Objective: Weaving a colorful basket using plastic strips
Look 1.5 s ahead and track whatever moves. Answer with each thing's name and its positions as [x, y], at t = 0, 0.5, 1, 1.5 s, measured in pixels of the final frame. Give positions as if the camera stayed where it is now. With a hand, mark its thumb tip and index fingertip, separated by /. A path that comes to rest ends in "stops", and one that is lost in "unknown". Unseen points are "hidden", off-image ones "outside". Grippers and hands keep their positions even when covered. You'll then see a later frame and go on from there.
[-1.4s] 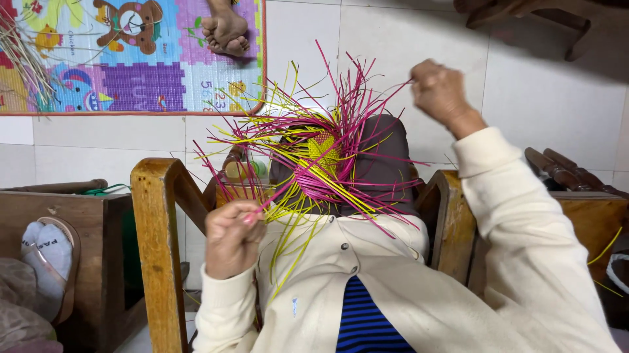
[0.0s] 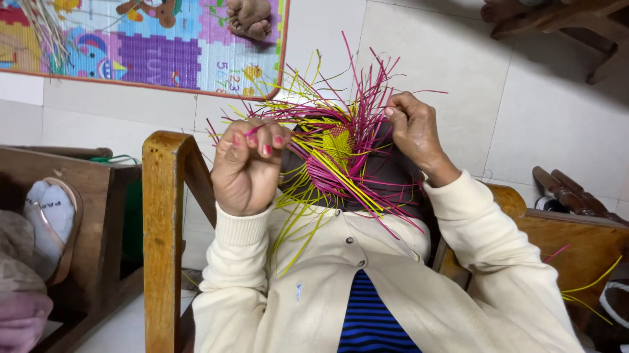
pink plastic strip: [319, 116] [362, 116] [312, 154] [305, 155]
partly woven pink and yellow basket: [334, 155] [334, 155] [322, 158] [322, 160]
left hand: [240, 135]/[251, 146] [275, 157]/[276, 153] [308, 158]/[310, 156] [300, 157]/[297, 153]
right hand: [388, 109]/[386, 113] [442, 86]/[435, 91] [317, 153]/[321, 142] [319, 150]/[326, 147]

